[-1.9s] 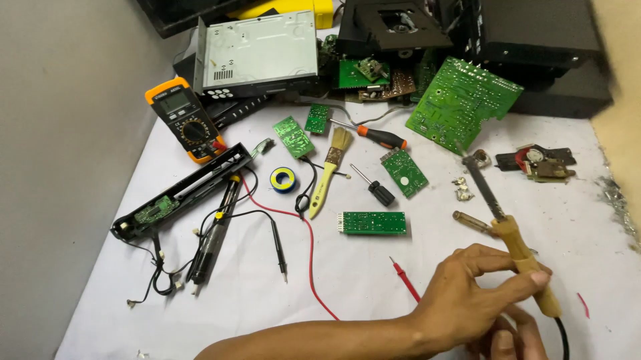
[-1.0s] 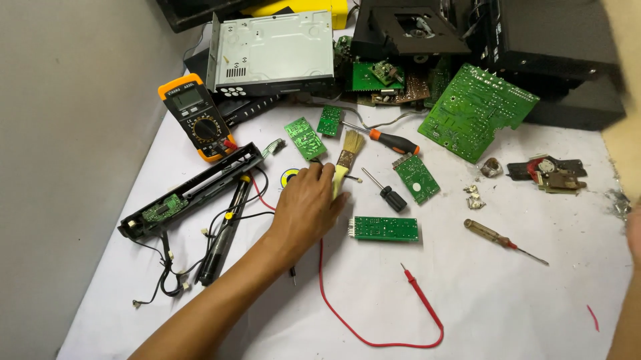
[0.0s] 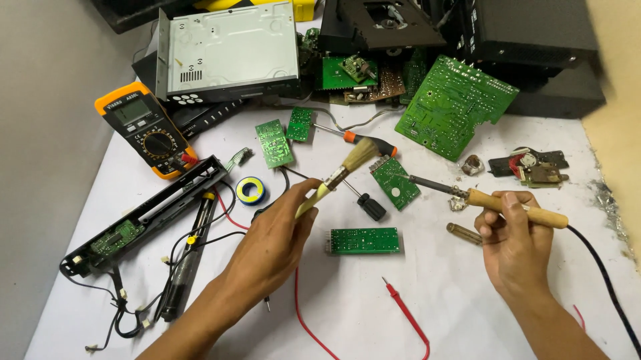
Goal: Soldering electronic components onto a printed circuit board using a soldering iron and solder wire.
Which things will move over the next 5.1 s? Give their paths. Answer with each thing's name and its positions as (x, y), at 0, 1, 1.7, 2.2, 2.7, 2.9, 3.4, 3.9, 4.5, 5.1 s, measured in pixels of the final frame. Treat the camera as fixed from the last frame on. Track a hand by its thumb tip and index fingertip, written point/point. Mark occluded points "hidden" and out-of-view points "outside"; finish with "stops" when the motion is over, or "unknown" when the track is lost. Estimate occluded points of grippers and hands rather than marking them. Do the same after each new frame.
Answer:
wooden-handled soldering iron: (485, 200) (488, 197) (476, 200) (471, 207) (468, 206) (476, 204) (469, 206) stops
yellow-handled paintbrush: (330, 184) (299, 186) stops
green toothbrush: (222, 173) hidden (235, 139) (323, 185) (347, 196) (330, 191) (338, 196) stops
left hand: (312, 215)/(317, 186) (223, 163)/(222, 145) (251, 136)/(245, 121) (320, 208)/(326, 158) (310, 229)/(361, 181) (301, 219)/(347, 171) (315, 221)/(357, 179) (310, 224)/(352, 178) stops
right hand: (511, 195)/(509, 205) (513, 190)/(514, 204) (504, 197)/(506, 206) (498, 211)/(491, 202) (493, 212)/(488, 208) (505, 209)/(498, 207) (496, 213)/(492, 209) stops

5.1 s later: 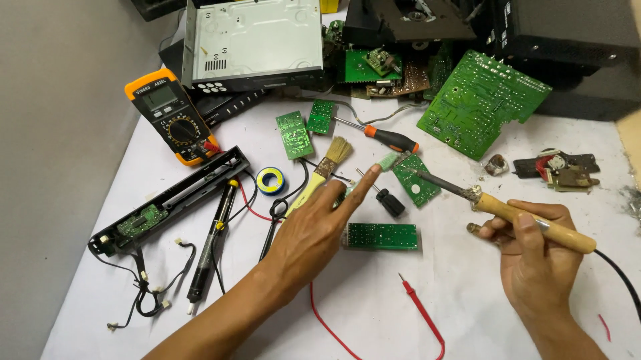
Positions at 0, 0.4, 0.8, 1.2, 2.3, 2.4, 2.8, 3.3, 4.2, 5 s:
wooden-handled soldering iron: (494, 205) (496, 206) (500, 206) (502, 204) (479, 217) (471, 214) (477, 213) (468, 219) (445, 231) (458, 230)
green toothbrush: (354, 187) (371, 196) (358, 185) (351, 181) (355, 201) (339, 188) (333, 182) (349, 190) (340, 189) (324, 178)
left hand: (328, 211)/(375, 170) (340, 215)/(393, 181) (341, 204)/(384, 172) (325, 204)/(373, 163) (327, 221)/(377, 180) (312, 214)/(362, 166) (300, 209)/(352, 159) (318, 215)/(370, 175) (311, 212)/(365, 171) (295, 206)/(348, 156)
right hand: (524, 213)/(520, 208) (525, 200)/(526, 221) (531, 202)/(533, 210) (534, 200)/(533, 207) (491, 227)/(491, 213) (485, 232)/(485, 218) (491, 235)/(492, 217) (478, 239)/(481, 222) (456, 262)/(445, 242) (461, 259)/(463, 235)

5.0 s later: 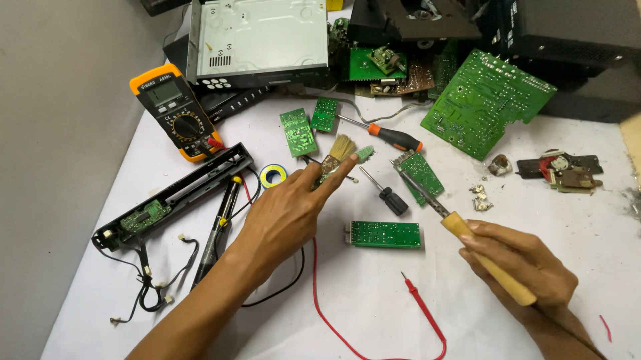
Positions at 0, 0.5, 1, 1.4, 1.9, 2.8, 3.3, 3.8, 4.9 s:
wooden-handled soldering iron: (461, 230) (483, 206) (484, 204) (486, 201) (514, 196) (535, 190) (598, 180) (634, 150) (510, 239)
green toothbrush: (327, 177) (343, 180) (361, 190) (351, 182) (301, 165) (266, 172) (262, 182) stops
left hand: (298, 204)/(352, 155) (308, 208)/(364, 161) (336, 209)/(385, 174) (330, 201)/(375, 165) (282, 194)/(319, 137) (258, 174)/(263, 165) (356, 259)/(352, 215) (358, 258)/(358, 226) (349, 244)/(354, 216)
right hand: (463, 258)/(467, 235) (508, 215)/(496, 201) (512, 209)/(498, 204) (519, 203)/(497, 205) (549, 199)/(522, 196) (573, 191)/(552, 187) (620, 183)/(609, 189) outside (534, 231)/(547, 241)

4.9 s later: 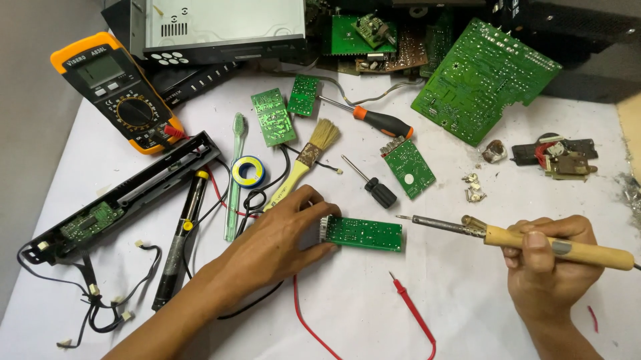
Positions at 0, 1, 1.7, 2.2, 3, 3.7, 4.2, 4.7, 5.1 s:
right hand: (533, 230)/(544, 239) (523, 225)/(530, 232) (521, 221)/(526, 230) (519, 221)/(525, 229) (520, 220)/(525, 229) (520, 220)/(526, 229) (521, 220)/(525, 229) (519, 221)/(526, 231) (535, 214)/(537, 231)

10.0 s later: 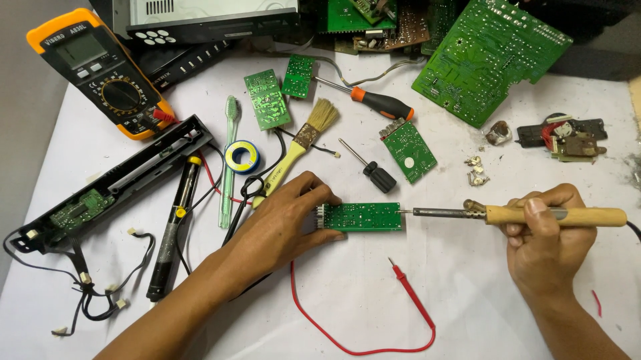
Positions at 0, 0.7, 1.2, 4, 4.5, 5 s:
wooden-handled soldering iron: (509, 215) (547, 196) (626, 166) hidden hidden (488, 207)
blue solder wire spool: (241, 157) (241, 157) (241, 157) (221, 119) (312, 174) (388, 248)
left hand: (343, 236)/(337, 208) (343, 236)/(337, 207) (343, 237)/(339, 207) (225, 138)/(217, 94) (312, 191)/(304, 162) (397, 280)/(396, 207)
right hand: (533, 200)/(537, 215) (584, 185)/(575, 203) outside unknown

